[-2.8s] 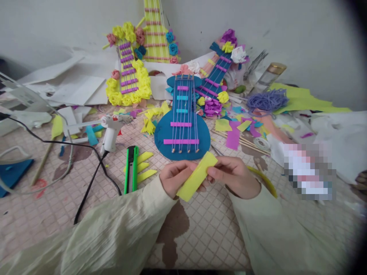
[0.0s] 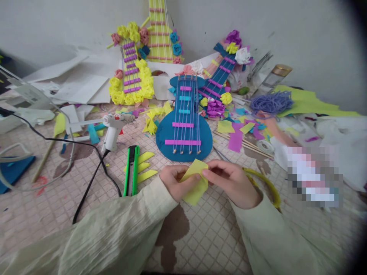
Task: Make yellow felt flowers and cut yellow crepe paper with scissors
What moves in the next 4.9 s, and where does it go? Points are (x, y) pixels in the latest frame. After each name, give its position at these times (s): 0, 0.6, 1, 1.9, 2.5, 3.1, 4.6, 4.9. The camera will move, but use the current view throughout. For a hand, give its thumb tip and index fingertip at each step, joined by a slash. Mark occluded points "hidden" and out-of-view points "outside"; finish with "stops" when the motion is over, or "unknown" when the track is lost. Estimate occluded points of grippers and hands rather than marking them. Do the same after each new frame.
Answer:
left hand: (202, 175)/(199, 179) (203, 177)/(199, 182) (204, 176)/(201, 179) (204, 179)/(200, 181) (203, 177)/(197, 179) (198, 170)/(194, 174) (203, 175)/(199, 177) (201, 174)/(198, 176)
right hand: (203, 172)/(203, 174) (205, 169)/(203, 171) (205, 170)/(204, 171) (204, 171)/(202, 171) (202, 173)/(201, 176) (202, 172)/(201, 176) (202, 174)/(205, 181) (202, 174)/(202, 179)

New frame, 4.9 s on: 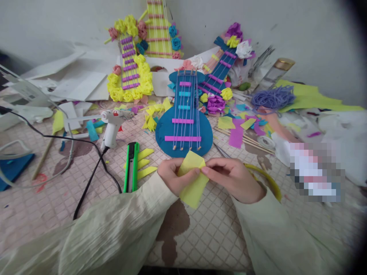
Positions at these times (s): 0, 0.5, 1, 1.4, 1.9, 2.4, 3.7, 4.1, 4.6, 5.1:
yellow crepe paper piece: (193, 179) (190, 176) (191, 178) (194, 180) (198, 186) (203, 187) (201, 190) (202, 189) (205, 191) (206, 193)
left hand: (201, 169)/(198, 172) (196, 165)/(192, 169) (198, 166)/(193, 170) (201, 171)/(196, 174) (197, 165)/(192, 163) (201, 168)/(197, 167) (208, 173)/(202, 172) (201, 169)/(192, 167) (201, 175)/(198, 173) (202, 177)/(202, 176)

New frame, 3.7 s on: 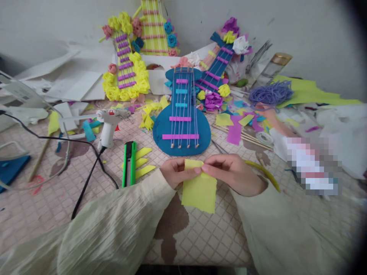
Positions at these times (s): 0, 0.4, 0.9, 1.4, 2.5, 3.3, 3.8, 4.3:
yellow crepe paper piece: (199, 187) (200, 186) (203, 188) (204, 190) (200, 188) (199, 192) (199, 193) (199, 196)
left hand: (205, 170)/(200, 170) (199, 166)/(190, 164) (199, 172)/(196, 170) (200, 174)/(199, 174) (202, 168)/(198, 167) (201, 170)/(197, 171) stops
right hand: (202, 168)/(203, 174) (203, 166)/(204, 171) (203, 165)/(203, 169) (203, 165)/(203, 169) (199, 175)/(203, 178) (198, 177)/(203, 183) (198, 175)/(204, 182) (198, 180)/(203, 183)

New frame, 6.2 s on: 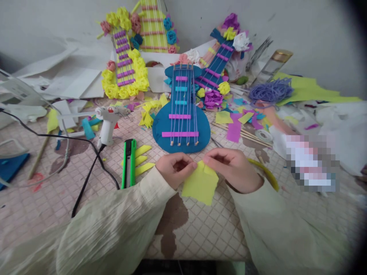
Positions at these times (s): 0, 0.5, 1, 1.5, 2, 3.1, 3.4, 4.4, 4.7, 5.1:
yellow crepe paper piece: (200, 183) (203, 178) (202, 181) (198, 169) (199, 169) (188, 169) (190, 172) stops
left hand: (198, 164)/(194, 169) (196, 161)/(192, 165) (199, 173)/(194, 171) (199, 166)/(190, 170) (202, 164)/(202, 164) (196, 161)/(195, 166) (200, 165)/(195, 173) (199, 168)/(197, 175) stops
right hand: (203, 160)/(204, 164) (208, 153)/(209, 157) (204, 163)/(199, 156) (203, 157)/(203, 157) (207, 153)/(207, 154) (204, 160)/(199, 159) (198, 162)/(198, 163) stops

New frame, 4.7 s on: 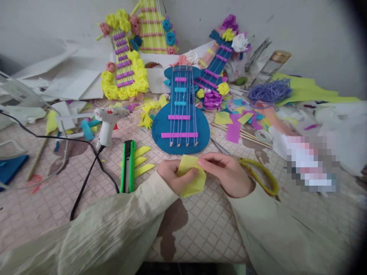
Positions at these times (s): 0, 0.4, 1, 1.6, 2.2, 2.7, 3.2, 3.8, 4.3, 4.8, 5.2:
yellow crepe paper piece: (191, 176) (190, 175) (189, 174) (188, 173) (189, 173) (193, 178) (198, 180) (201, 179) (202, 181) (202, 184) (201, 186)
left hand: (198, 170)/(196, 177) (197, 169)/(194, 177) (196, 167)/(191, 176) (195, 165)/(193, 172) (197, 166)/(193, 174) (195, 163)/(186, 159) (193, 164)/(191, 164) (195, 165)/(186, 159) (196, 163)/(195, 164) (198, 164)/(196, 166) (198, 163)/(195, 168)
right hand: (198, 162)/(197, 162) (197, 161)/(195, 163) (198, 163)/(198, 167) (198, 163)/(197, 166) (198, 163)/(196, 162) (197, 165)/(196, 165) (199, 163)/(198, 164) (198, 163)/(198, 165) (196, 168)/(198, 174) (195, 172)/(202, 178) (193, 176)/(203, 179)

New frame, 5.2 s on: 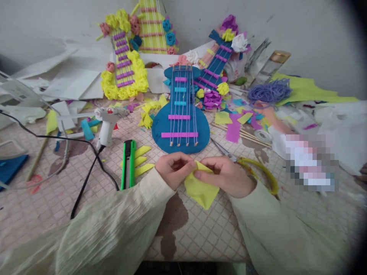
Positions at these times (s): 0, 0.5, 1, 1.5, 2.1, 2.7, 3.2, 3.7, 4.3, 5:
yellow crepe paper piece: (201, 186) (203, 181) (203, 181) (204, 178) (199, 178) (192, 189) (192, 194) (191, 189) stops
left hand: (198, 163)/(195, 168) (197, 163)/(194, 168) (197, 163)/(194, 167) (197, 161)/(191, 170) (204, 169)/(194, 170) (183, 176)/(183, 172) (179, 210)/(184, 202) (187, 207)/(181, 199) (182, 201)/(181, 201) (183, 196)/(178, 200)
right hand: (194, 176)/(203, 179) (196, 170)/(202, 174) (195, 169)/(199, 172) (199, 163)/(199, 166) (213, 156)/(206, 156) (213, 197)/(205, 199) (207, 203)/(202, 204) (204, 199)/(204, 201) (205, 198)/(204, 201) (202, 194)/(204, 200)

